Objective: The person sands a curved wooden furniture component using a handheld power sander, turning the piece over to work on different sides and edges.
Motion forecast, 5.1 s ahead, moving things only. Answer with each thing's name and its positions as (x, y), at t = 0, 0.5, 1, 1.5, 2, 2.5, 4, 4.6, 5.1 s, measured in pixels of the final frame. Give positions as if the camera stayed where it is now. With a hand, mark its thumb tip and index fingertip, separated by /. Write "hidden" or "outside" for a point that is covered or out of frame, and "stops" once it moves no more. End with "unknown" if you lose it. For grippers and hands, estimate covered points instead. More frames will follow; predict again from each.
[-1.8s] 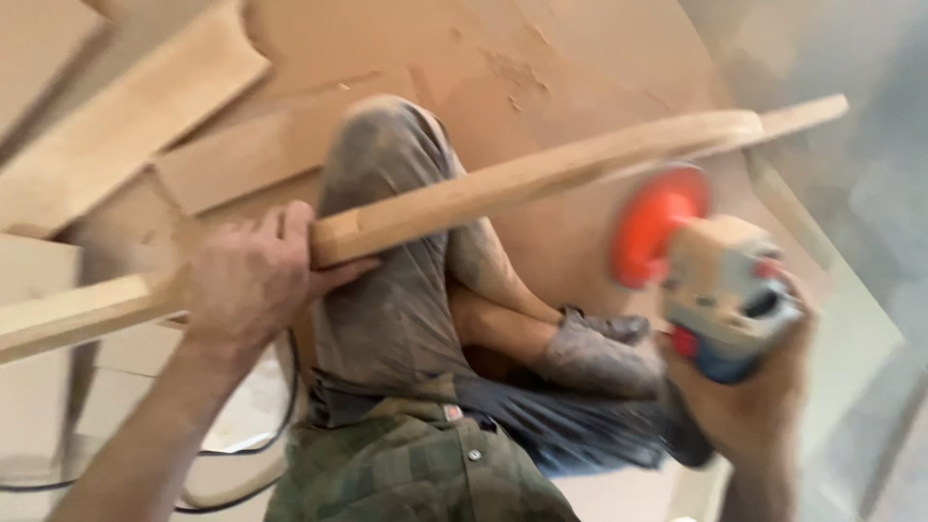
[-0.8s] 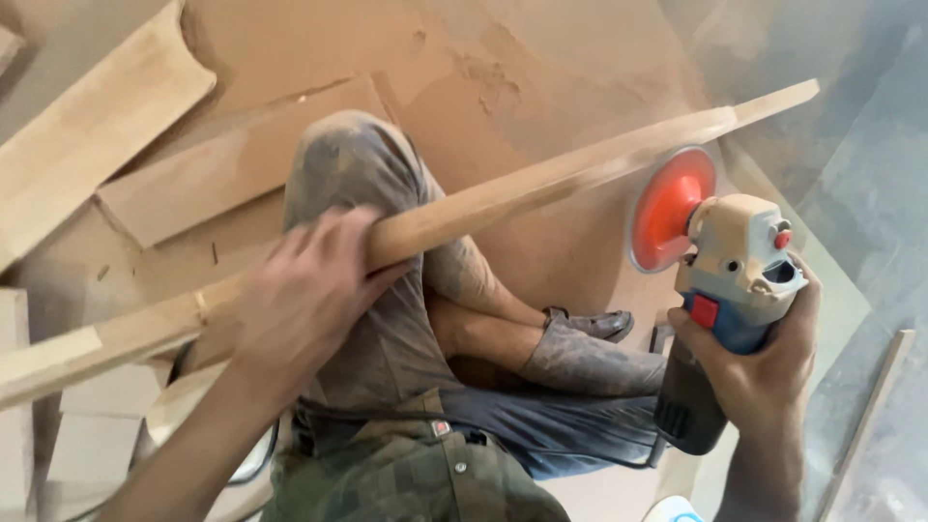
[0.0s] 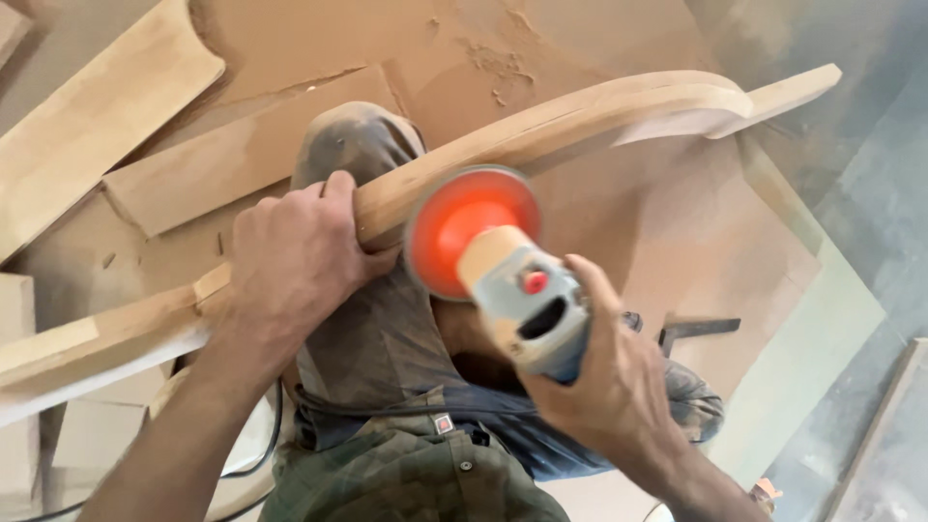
long curved wooden piece: (392, 199) (402, 210) (393, 212) (412, 216) (422, 209) (406, 196) (347, 232) (368, 231) (418, 204)
power sander with orange disc: (525, 297) (710, 239) (534, 279) (688, 271) (743, 259) (564, 276) (490, 267) (562, 239) (746, 208)
left hand: (392, 252)/(339, 211) (394, 253)/(343, 216) (397, 251)/(339, 223) (395, 253)/(349, 219) (392, 258)/(344, 225) (394, 239)/(342, 208) (347, 310)/(294, 257) (350, 318)/(294, 258) (359, 320)/(301, 260)
right hand: (524, 355)/(582, 252) (664, 260)/(754, 195) (543, 348)/(595, 248) (641, 317)/(727, 239) (705, 286)/(768, 238) (546, 326)/(625, 239) (480, 337)/(539, 227) (538, 289)/(617, 205) (711, 209)/(769, 169)

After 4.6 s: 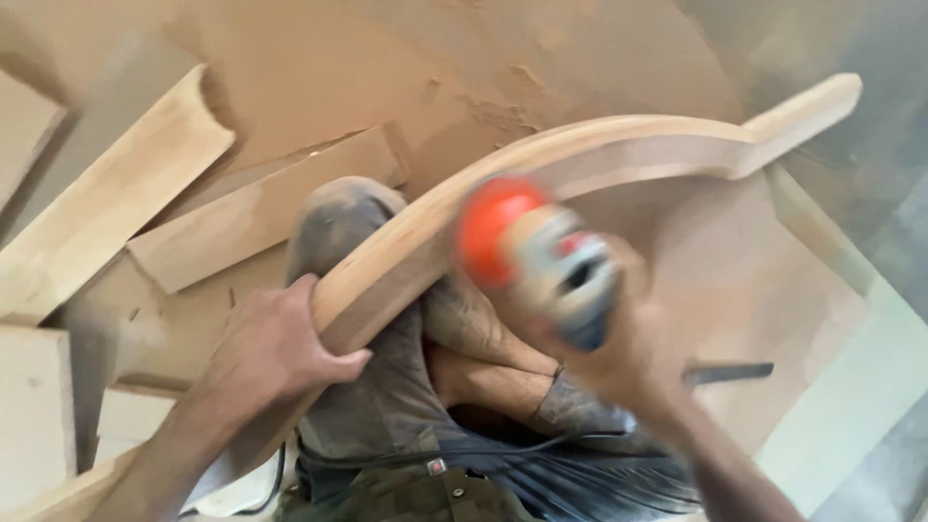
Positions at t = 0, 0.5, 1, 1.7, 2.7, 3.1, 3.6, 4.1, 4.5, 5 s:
long curved wooden piece: (377, 278) (423, 249) (374, 229) (325, 268) (334, 263) (317, 257) (379, 240) (423, 233) (479, 210) (437, 198)
power sander with orange disc: (558, 276) (749, 231) (782, 354) (646, 356) (615, 299) (451, 325) (658, 293) (707, 340) (707, 346) (740, 346)
left hand: (362, 361)/(311, 308) (371, 363)/(318, 308) (269, 350)/(214, 290) (299, 328)/(272, 274) (299, 338)/(277, 268) (293, 329)/(266, 284) (301, 332)/(268, 284) (323, 298)/(304, 227) (442, 235)/(453, 182) (353, 282)/(316, 238)
right hand: (538, 325)/(608, 241) (713, 234)/(768, 191) (764, 357)/(778, 317) (597, 376)/(685, 306) (573, 321)/(643, 257) (447, 382)/(503, 285) (624, 307)/(685, 257) (683, 339)/(713, 301) (685, 342)/(709, 308) (717, 341)/(750, 311)

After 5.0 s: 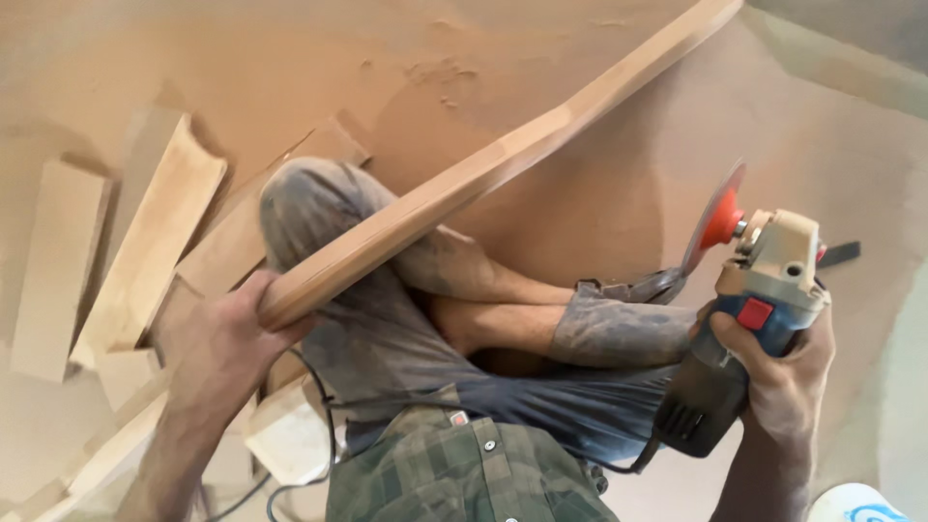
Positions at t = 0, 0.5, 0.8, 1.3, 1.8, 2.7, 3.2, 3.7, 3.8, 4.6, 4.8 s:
long curved wooden piece: (392, 229) (402, 227) (469, 156) (521, 151) (430, 180) (314, 264) (320, 268) (339, 258) (341, 258) (321, 265) (323, 265)
power sander with orange disc: (747, 319) (729, 347) (741, 356) (744, 381) (764, 381) (516, 244) (452, 235) (628, 144) (695, 127) (454, 237) (451, 236)
left hand: (322, 320)/(288, 288) (375, 304)/(338, 250) (442, 216)/(432, 160) (511, 188)/(485, 185) (369, 263)/(355, 231) (306, 306)/(268, 282) (312, 307)/(273, 286) (318, 310)/(275, 283) (317, 313)/(276, 285) (309, 307)/(279, 283) (311, 308)/(281, 282)
right hand: (715, 318)/(753, 276) (704, 352)/(713, 305) (720, 361)/(731, 319) (724, 378)/(741, 341) (743, 379)/(775, 334) (509, 304)/(548, 192) (462, 291)/(473, 183) (601, 204)/(675, 89) (653, 167)/(745, 54) (458, 291)/(469, 188) (457, 288)/(464, 186)

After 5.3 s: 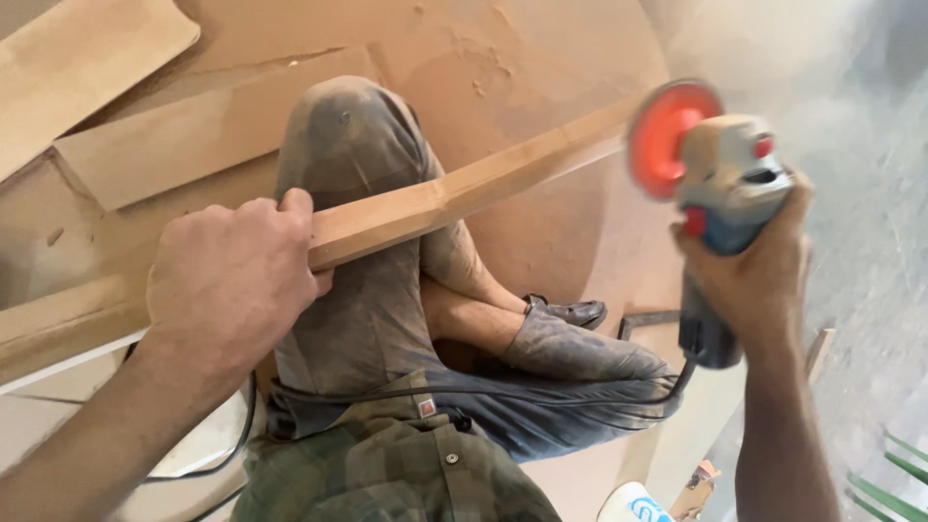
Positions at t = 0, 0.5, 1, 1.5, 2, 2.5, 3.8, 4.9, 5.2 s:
long curved wooden piece: (355, 229) (357, 224) (374, 227) (365, 227) (388, 217) (359, 222) (361, 222) (371, 212) (370, 221)
power sander with orange disc: (721, 203) (589, 240) (641, 215) (657, 223) (691, 205) (640, 251) (510, 293) (681, 221) (776, 235)
left hand: (326, 282)/(282, 239) (334, 275)/(292, 234) (334, 281)/(291, 251) (325, 287)/(275, 244) (325, 283)/(267, 242) (320, 285)/(271, 229) (299, 290)/(277, 211) (291, 279)/(261, 199) (293, 290)/(261, 207)
right hand: (680, 227)/(775, 169) (569, 298)/(642, 211) (613, 265)/(689, 201) (619, 268)/(698, 209) (653, 250)/(741, 204) (607, 296)/(687, 223) (513, 347)/(569, 261) (642, 268)/(732, 222) (728, 240)/(805, 212)

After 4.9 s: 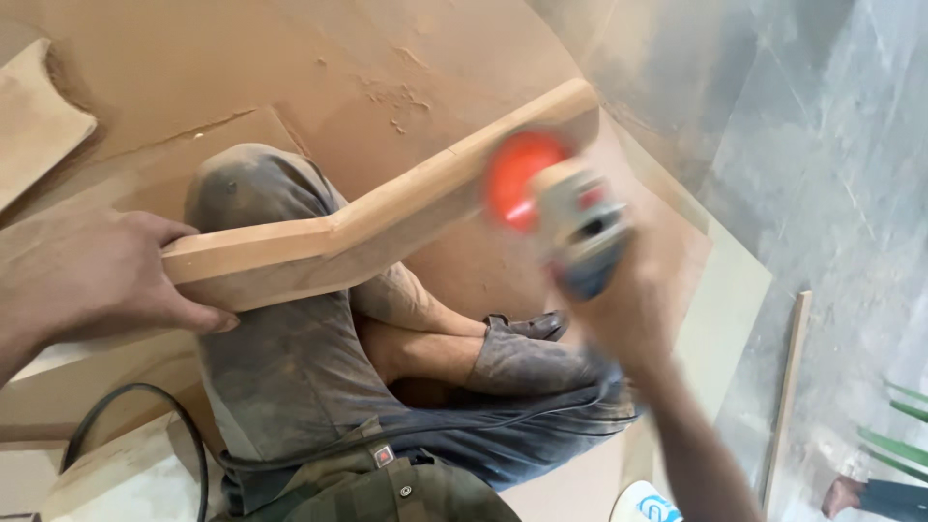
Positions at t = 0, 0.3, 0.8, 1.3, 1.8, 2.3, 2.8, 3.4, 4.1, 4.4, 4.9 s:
long curved wooden piece: (297, 258) (294, 266) (267, 267) (285, 263) (295, 256) (282, 260) (280, 276) (263, 279) (282, 264) (290, 268) (289, 288)
power sander with orange disc: (577, 225) (663, 225) (423, 305) (644, 205) (666, 204) (436, 309) (673, 261) (583, 297) (558, 321) (567, 321) (608, 314)
left hand: (218, 330)/(187, 260) (217, 340)/(184, 267) (207, 340)/(185, 273) (200, 340)/(171, 274) (225, 332)/(185, 264) (238, 335)/(193, 259) (242, 345)/(192, 294) (237, 334)/(183, 315) (205, 353)/(144, 319) (213, 360)/(153, 329) (233, 357)/(175, 319)
right hand: (553, 272)/(620, 219) (624, 235)/(684, 201) (422, 363)/(466, 266) (601, 236)/(672, 181) (626, 232)/(689, 195) (443, 356)/(477, 278) (668, 259)/(669, 227) (627, 303)/(576, 277) (609, 318)/(559, 285) (625, 322)/(570, 286) (620, 312)/(605, 283)

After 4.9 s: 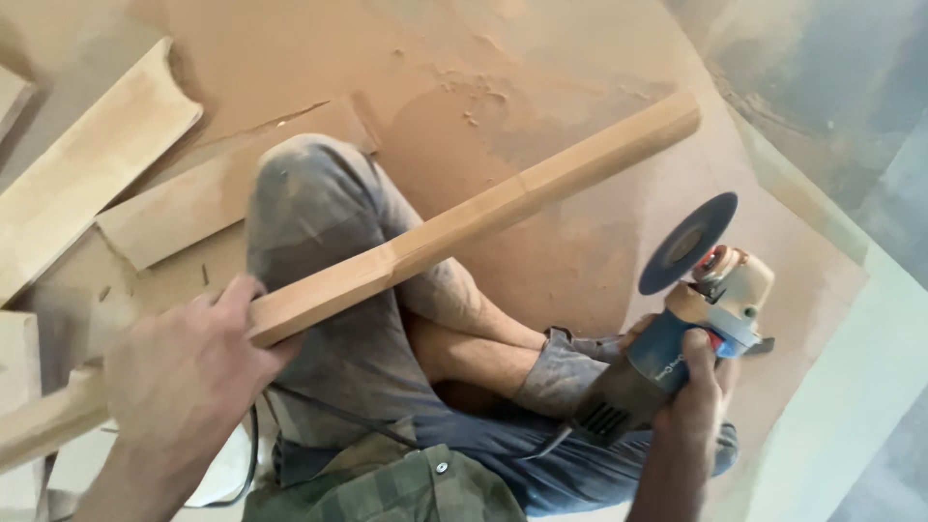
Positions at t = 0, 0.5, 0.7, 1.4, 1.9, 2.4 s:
long curved wooden piece: (348, 283) (320, 277) (321, 280) (342, 280) (331, 273) (326, 268)
power sander with orange disc: (682, 336) (535, 307) (498, 313) (692, 267) (660, 267) (512, 298)
left hand: (296, 342)/(251, 303) (281, 329)/(234, 302) (282, 335)/(235, 307) (284, 339)/(228, 309) (291, 328)/(249, 299) (294, 323)/(246, 293)
right hand: (695, 335)/(683, 301) (525, 362)/(587, 270) (500, 368)/(549, 277) (646, 298)/(736, 247) (620, 299)/(710, 248) (514, 348)/(569, 269)

